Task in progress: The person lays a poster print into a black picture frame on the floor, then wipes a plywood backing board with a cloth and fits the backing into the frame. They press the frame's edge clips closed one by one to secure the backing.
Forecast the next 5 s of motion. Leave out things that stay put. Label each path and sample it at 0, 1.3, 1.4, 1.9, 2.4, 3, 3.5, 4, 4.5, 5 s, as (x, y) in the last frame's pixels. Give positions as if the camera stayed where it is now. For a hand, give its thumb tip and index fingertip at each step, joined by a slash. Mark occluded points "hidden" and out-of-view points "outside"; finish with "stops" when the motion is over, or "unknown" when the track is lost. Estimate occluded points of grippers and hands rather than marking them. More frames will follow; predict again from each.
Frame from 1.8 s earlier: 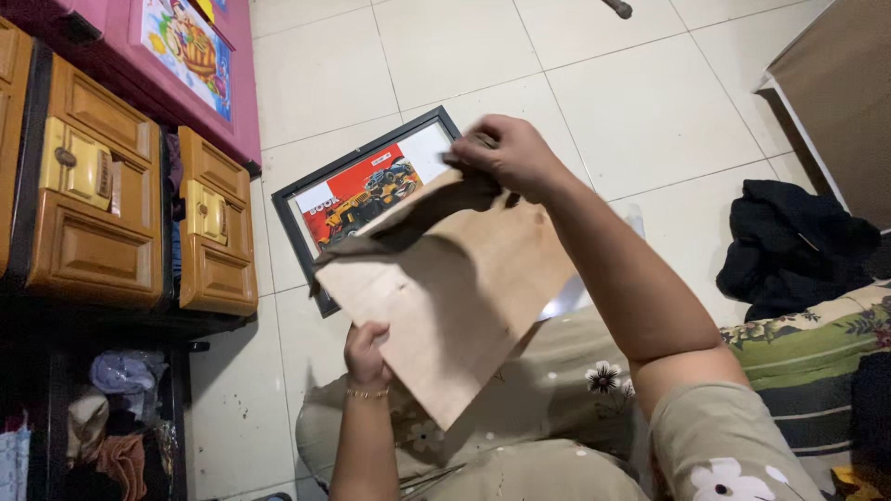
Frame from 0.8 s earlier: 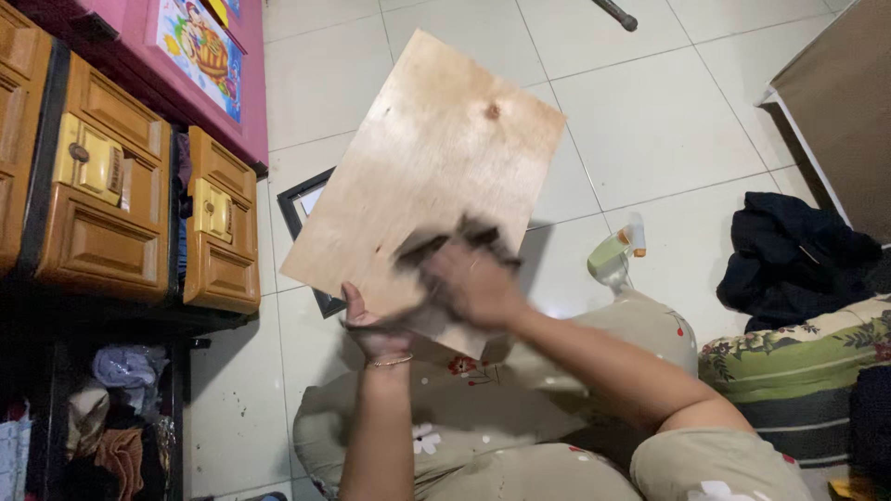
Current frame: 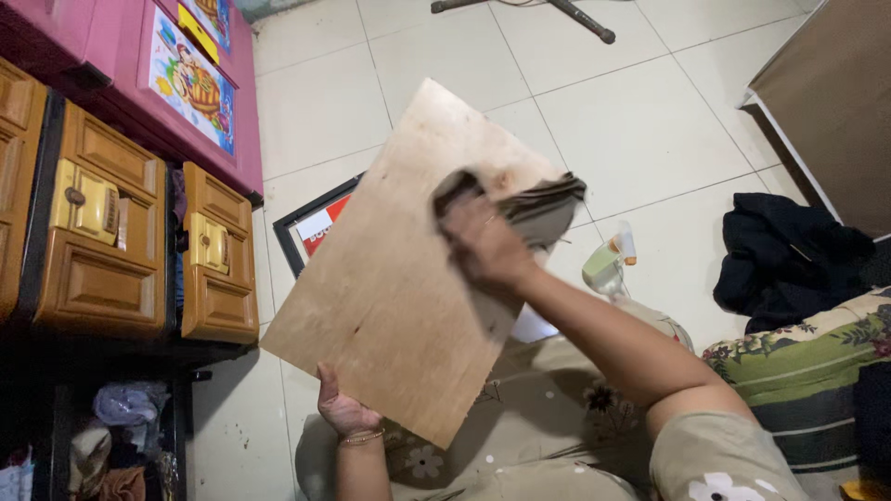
plywood backing board: (418, 264) (464, 303) (428, 316) (433, 342) (392, 213) (383, 212) (380, 215) (379, 212) (375, 210) (368, 208)
dark brown cloth: (508, 212) (560, 258) stops
left hand: (317, 367)/(341, 331) (339, 413)/(369, 383) (338, 418)/(386, 386) (346, 388)/(296, 357) (327, 307)/(315, 295) (328, 304)/(313, 294) (322, 305)/(309, 296) stops
right hand: (462, 237)/(450, 210) (594, 191)/(546, 221) (613, 199)/(559, 231) (588, 268)/(580, 268) (510, 221)/(510, 219) (490, 218)/(491, 217) (478, 219)/(483, 219) (475, 220)/(478, 222) (472, 221)/(489, 212) (478, 223)/(477, 215)

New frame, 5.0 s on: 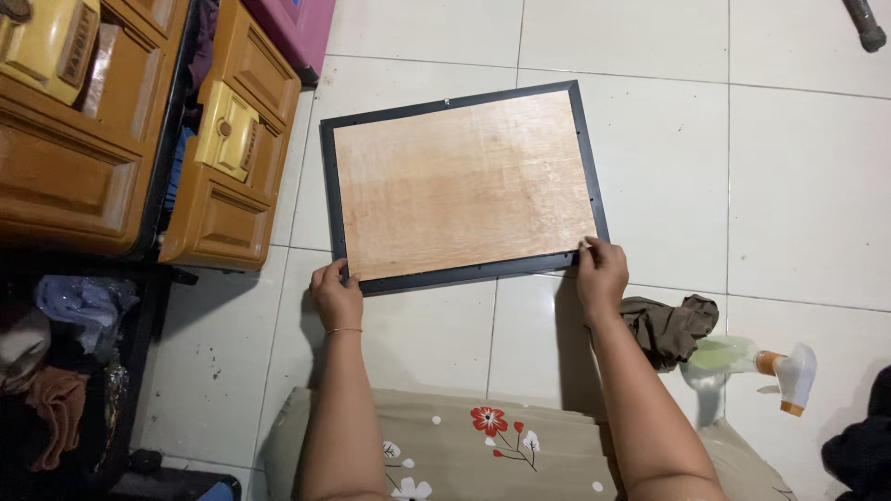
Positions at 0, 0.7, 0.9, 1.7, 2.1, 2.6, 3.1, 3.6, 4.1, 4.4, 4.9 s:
plywood backing board: (462, 184) (469, 183) (467, 185) (480, 204) (495, 237) stops
black picture frame: (464, 186) (464, 186) (464, 186) (481, 206) (496, 240) stops
left hand: (358, 276)/(346, 261) (448, 295)/(432, 257) (416, 272)/(382, 242) (373, 258)/(341, 259) (385, 274)/(351, 277) (500, 305)/(483, 257) (505, 301)/(496, 262) (514, 301)/(494, 268) (556, 293)/(548, 249) (574, 304)/(557, 255) (576, 306)/(561, 257)
right hand: (584, 252)/(586, 241) (574, 277)/(557, 245) (612, 262)/(608, 236) (617, 258)/(623, 259) (623, 295)/(639, 303) (547, 282)/(559, 247) (547, 287)/(556, 250) (619, 330)/(626, 326) (609, 320)/(597, 313) (606, 316)/(598, 306) (609, 322)/(611, 306)

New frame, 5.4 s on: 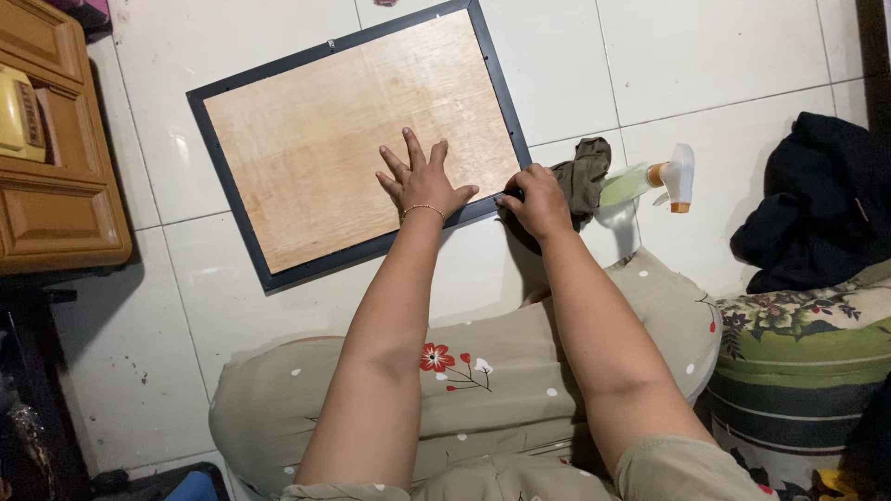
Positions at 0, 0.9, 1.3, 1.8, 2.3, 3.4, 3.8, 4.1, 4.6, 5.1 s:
left hand: (477, 195)/(447, 144) (477, 194)/(445, 142) (476, 193)/(445, 141) (477, 196)/(446, 141) (476, 196)/(446, 141) (477, 195)/(447, 138) (478, 194)/(446, 138) (476, 195)/(445, 138) (477, 195)/(446, 139) (392, 193)/(374, 162)

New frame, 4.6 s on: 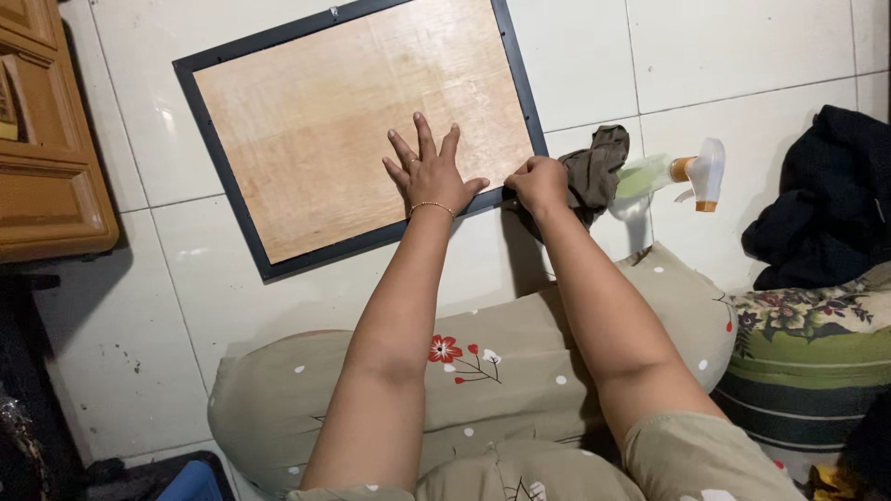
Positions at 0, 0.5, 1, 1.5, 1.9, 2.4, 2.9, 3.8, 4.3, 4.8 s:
left hand: (486, 188)/(455, 127) (397, 185)/(379, 151) (378, 217)/(363, 179) (387, 226)/(368, 182) stops
right hand: (507, 182)/(517, 182) (509, 182)/(520, 179) (432, 196)/(424, 167) (440, 192)/(428, 171) (421, 225)/(423, 217) (415, 226)/(419, 219) (412, 217)/(420, 214) (414, 214)/(421, 207) stops

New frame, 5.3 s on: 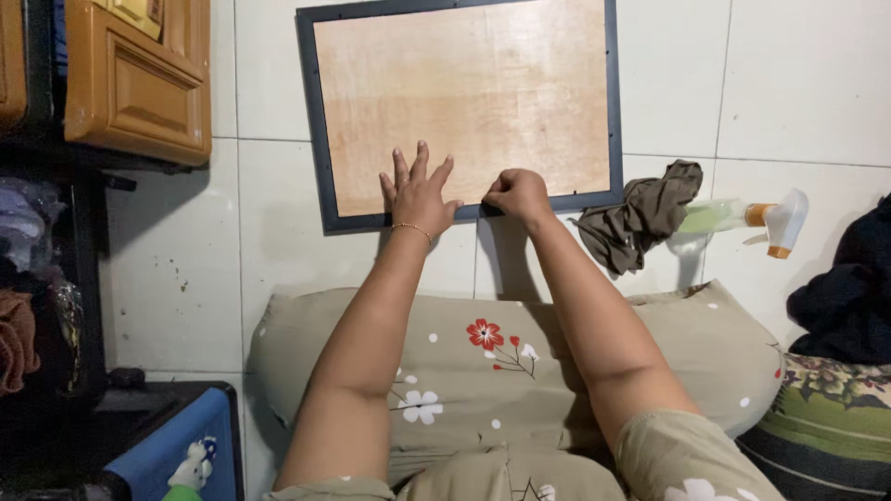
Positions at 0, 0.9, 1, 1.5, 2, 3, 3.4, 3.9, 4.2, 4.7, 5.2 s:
plywood backing board: (462, 103) (462, 103) (462, 103) (462, 103) (462, 103) (487, 117) (483, 103) (480, 82) (471, 82) (469, 101) (457, 93)
black picture frame: (462, 106) (462, 106) (462, 106) (462, 106) (462, 106) (486, 120) (483, 107) (480, 86) (470, 85) (469, 104) (456, 97)
left hand: (459, 209)/(451, 161) (460, 208)/(452, 159) (460, 207)/(452, 159) (461, 207)/(453, 159) (462, 203)/(448, 155) (363, 167)/(338, 191) (360, 114)/(312, 88) (347, 110)/(318, 93) (337, 122)/(308, 108) (356, 193)/(339, 200) (472, 208)/(430, 151)
right hand: (487, 202)/(493, 199) (489, 200)/(495, 198) (489, 200)/(496, 197) (489, 199)/(494, 197) (519, 184)/(526, 185) (569, 166)/(624, 169) (578, 171)/(589, 170) (579, 137)/(583, 129) (579, 97)/(585, 94) (559, 144)/(562, 133) (591, 186)/(592, 183)

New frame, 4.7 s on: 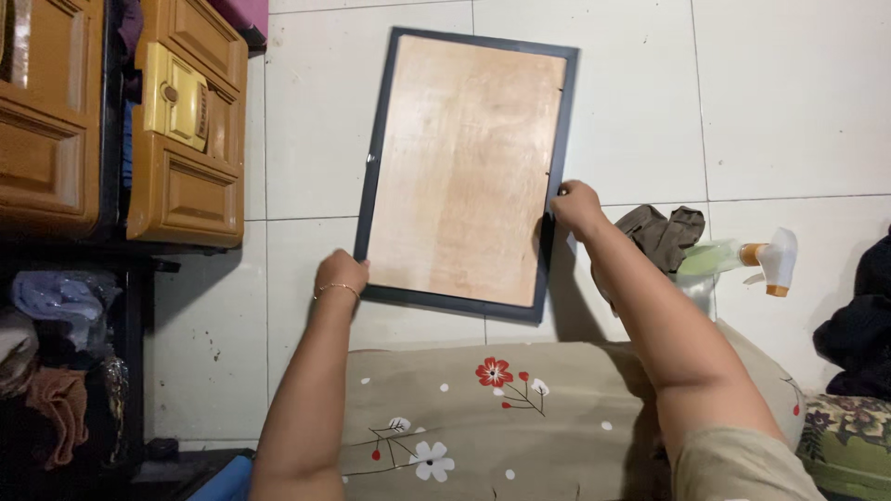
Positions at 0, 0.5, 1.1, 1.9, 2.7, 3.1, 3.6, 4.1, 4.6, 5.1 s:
left hand: (366, 262)/(351, 269) (475, 273)/(432, 223) (524, 283)/(475, 218) (559, 249)/(517, 194) (570, 260)/(552, 204) stops
right hand: (555, 200)/(557, 189) (589, 238)/(590, 234) (579, 242)/(581, 239) (576, 240)/(582, 241) (580, 236)/(584, 237) (580, 235)/(584, 236) (578, 235)/(584, 236) (578, 237)/(584, 236) (581, 254)/(581, 238) (574, 253)/(573, 235)

